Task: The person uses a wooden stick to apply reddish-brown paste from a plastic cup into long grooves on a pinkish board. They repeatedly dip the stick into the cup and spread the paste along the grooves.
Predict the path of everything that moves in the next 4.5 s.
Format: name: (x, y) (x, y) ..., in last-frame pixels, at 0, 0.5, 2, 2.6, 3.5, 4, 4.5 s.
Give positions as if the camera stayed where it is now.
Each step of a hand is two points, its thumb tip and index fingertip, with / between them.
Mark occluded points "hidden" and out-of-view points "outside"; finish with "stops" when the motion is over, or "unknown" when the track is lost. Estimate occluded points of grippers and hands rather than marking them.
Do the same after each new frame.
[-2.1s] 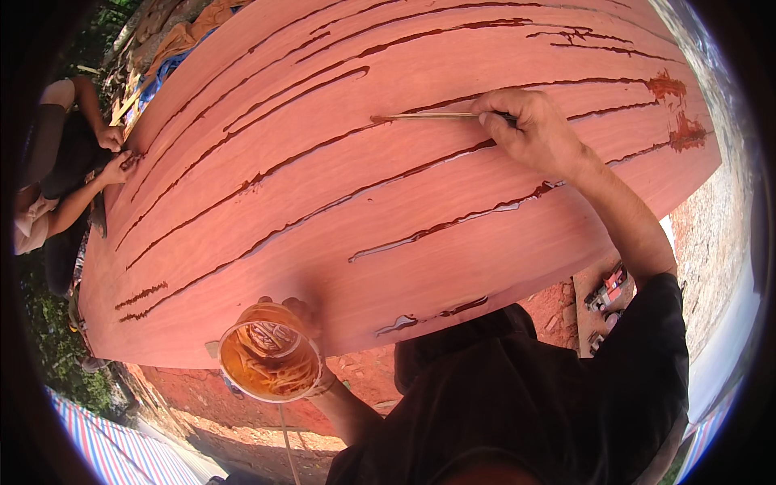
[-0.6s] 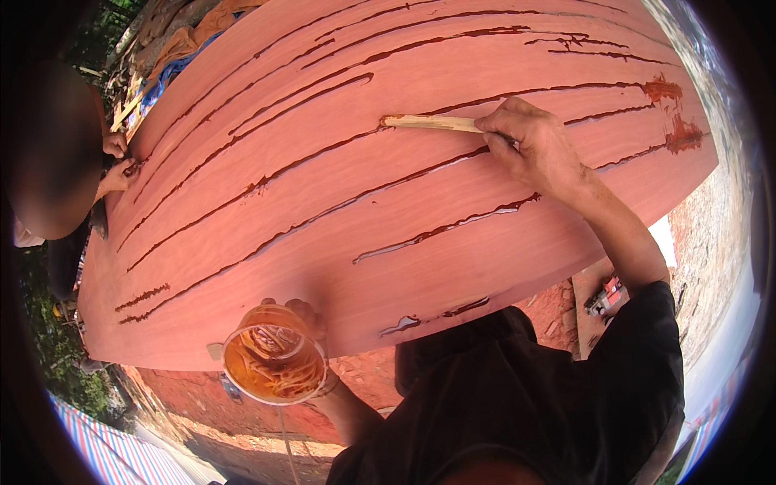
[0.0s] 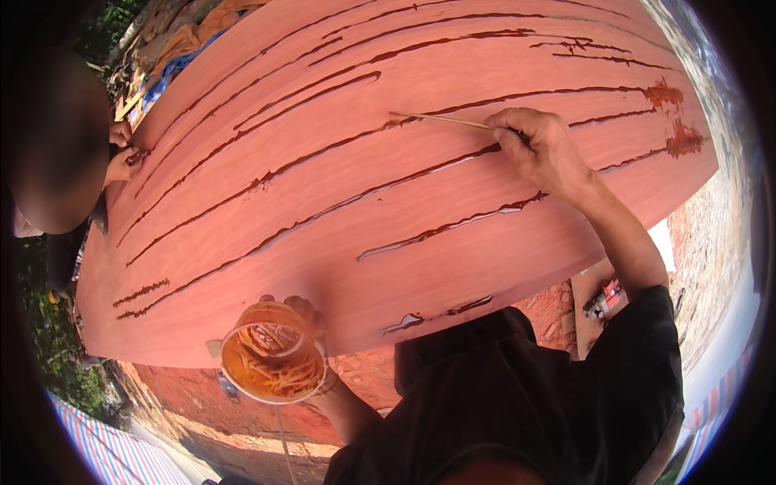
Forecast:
flat wooden stick: (451, 120) (436, 130) (420, 135) (449, 137) (443, 118) (428, 116) (424, 111)
left hand: (257, 341)/(265, 296) (256, 339)/(265, 295) (262, 330)/(272, 294) (262, 329)/(275, 289) (260, 330)/(270, 290) (261, 333)/(271, 293) (264, 326)/(273, 288)
right hand: (501, 131)/(492, 124) (486, 134)/(476, 126) (477, 152)/(466, 139) (497, 154)/(489, 144) (507, 133)/(488, 120) (492, 115)/(475, 107) (482, 115)/(467, 107)

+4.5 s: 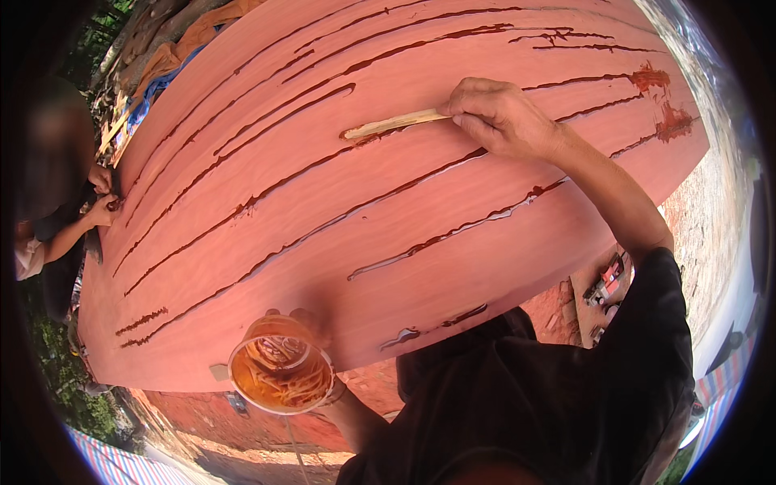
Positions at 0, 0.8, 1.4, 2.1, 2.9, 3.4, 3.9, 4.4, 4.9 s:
plastic cup of reddish-brown paste: (280, 366) (281, 366) (267, 354) (271, 360) (292, 344) (306, 246) (333, 214) (345, 232) (334, 214)
flat wooden stick: (403, 121) (419, 125) (413, 130) (569, 130) (586, 136) (462, 250) (377, 181) (426, 216) (454, 168)
left hand: (264, 349)/(269, 311) (262, 350)/(269, 311) (257, 334)/(262, 298) (261, 344)/(267, 298) (280, 342)/(292, 286) (236, 251)/(260, 210) (258, 202)/(295, 168) (243, 219)/(296, 175) (230, 236)/(272, 170)
right hand: (463, 120)/(447, 113) (480, 124)/(461, 121) (461, 143)/(451, 137) (609, 161)/(596, 152) (632, 171)/(614, 158) (580, 232)/(566, 202) (480, 180)/(446, 157) (490, 186)/(459, 186) (536, 154)/(508, 143)

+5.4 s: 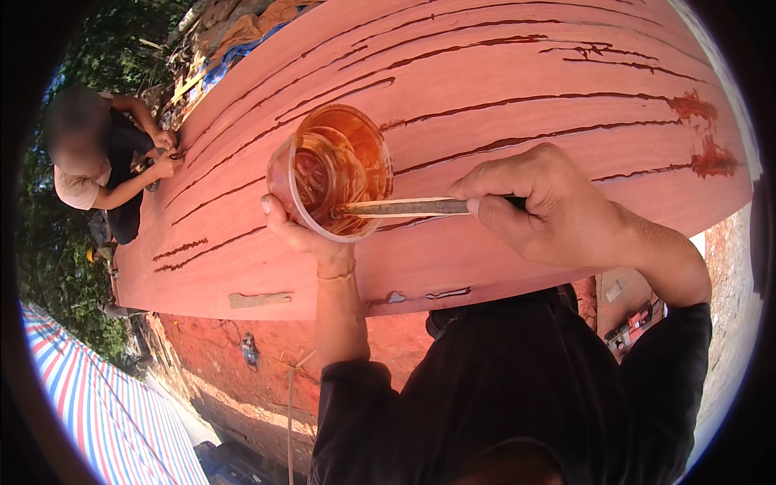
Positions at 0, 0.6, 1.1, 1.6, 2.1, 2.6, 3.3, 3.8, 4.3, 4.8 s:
plastic cup of reddish-brown paste: (332, 172) (333, 197) (309, 219) (282, 298) (288, 301) (287, 297) stops
flat wooden stick: (412, 207) (407, 219) (436, 173) (520, 53) (509, 53) (513, 51) (511, 51) (521, 49) (516, 51) (530, 54)
left hand: (257, 198)/(286, 143) (260, 226)/(280, 170) (246, 246)/(260, 204) (265, 317)/(275, 267) (280, 322)/(285, 271) (273, 312)/(282, 266) (271, 313)/(281, 267) (274, 308)/(283, 262) stops
right hand: (487, 209)/(458, 192) (476, 225)/(459, 218) (498, 165)/(482, 172) (561, 58)/(549, 60) (548, 55)/(539, 58) (551, 56)/(541, 56) (555, 63)/(544, 56) (564, 66)/(553, 55) (559, 67)/(547, 56) (571, 73)/(559, 63)

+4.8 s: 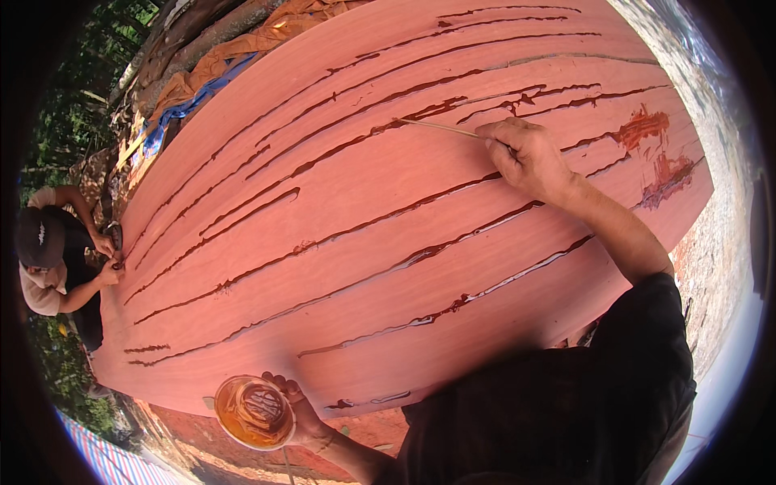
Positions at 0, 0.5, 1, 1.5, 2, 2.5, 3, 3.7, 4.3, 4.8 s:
flat wooden stick: (446, 129) (433, 134) (420, 129) (406, 141) (418, 139) (395, 149) (424, 124) (415, 127) (416, 129) (403, 144)
right hand: (497, 143)/(482, 132) (485, 146)/(473, 136) (468, 132)/(458, 129) (452, 149)/(439, 139) (468, 153)/(453, 140) (446, 160)/(430, 147) (482, 129)/(462, 121) (468, 124)/(449, 120) (468, 135)/(449, 123) (457, 154)/(438, 141)

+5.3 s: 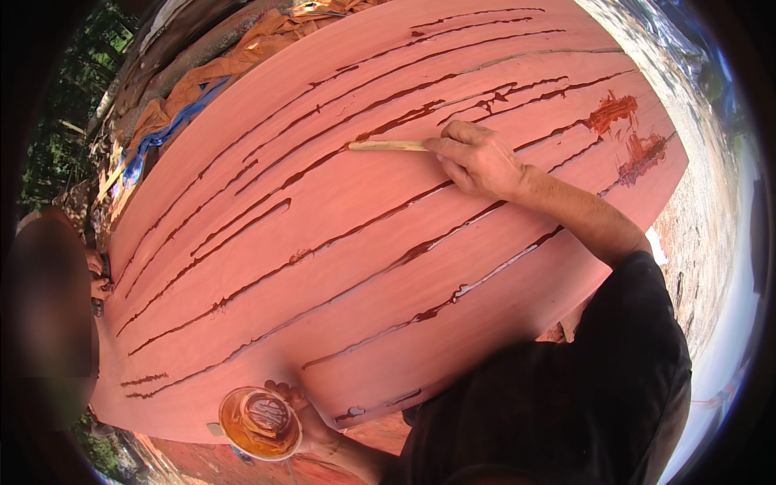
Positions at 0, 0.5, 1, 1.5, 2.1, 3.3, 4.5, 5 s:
plastic cup of reddish-brown paste: (259, 422) (256, 417) (252, 412) (248, 368) (238, 348) (294, 413) (517, 337) (546, 332)
flat wooden stick: (395, 145) (424, 136) (463, 123) (378, 184) (240, 334) (342, 426) (585, 323) (602, 332)
left hand: (253, 437)/(247, 393) (250, 430)/(247, 390) (243, 428)/(240, 381) (224, 390)/(227, 355) (199, 352)/(207, 316) (275, 418)/(272, 359) (470, 351)/(454, 293) (471, 372)/(467, 299)
right hand: (449, 155)/(430, 144) (474, 151)/(460, 139) (502, 141)/(487, 131) (459, 174)/(434, 175) (289, 300)/(258, 300) (393, 422)/(388, 404) (599, 312)/(600, 307) (627, 323)/(623, 320)

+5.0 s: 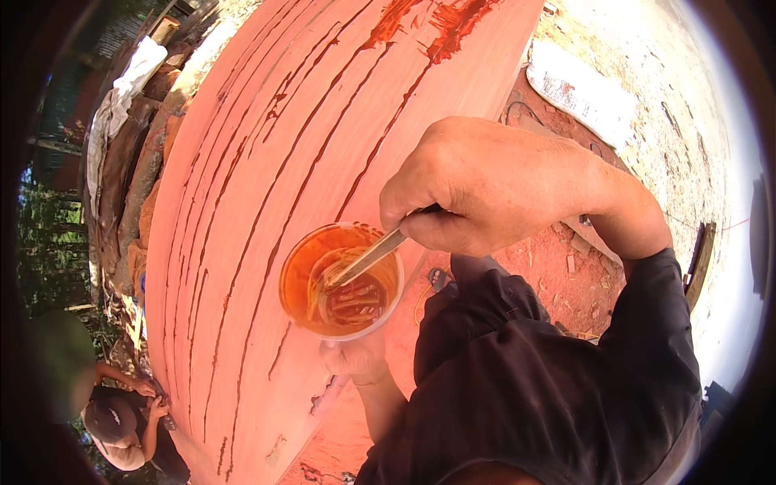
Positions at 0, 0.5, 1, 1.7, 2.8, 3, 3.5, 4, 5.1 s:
plastic cup of reddish-brown paste: (342, 280) (359, 247) (354, 274) (354, 274) (354, 274) (354, 274) (354, 274) (385, 268) (382, 268)
flat wooden stick: (369, 257) (387, 245) (372, 252) hidden hidden (357, 281) (372, 258) (400, 247) (392, 208)
left hand: (327, 339)/(314, 277) (394, 287)/(344, 274) (356, 373)/(340, 362) (523, 129)/(463, 50) (641, 148)/(577, 91) (447, 413)/(385, 388) (407, 277)/(332, 304) (418, 265)/(333, 283) (411, 262)/(344, 292)
right hand: (428, 223)/(420, 223) (429, 211)/(424, 209) (414, 223)/(403, 217) (398, 244)/(403, 235) (369, 272)/(364, 267) (372, 251)/(368, 246) (398, 219)/(393, 213) (433, 200)/(417, 201) (449, 159)/(422, 165)

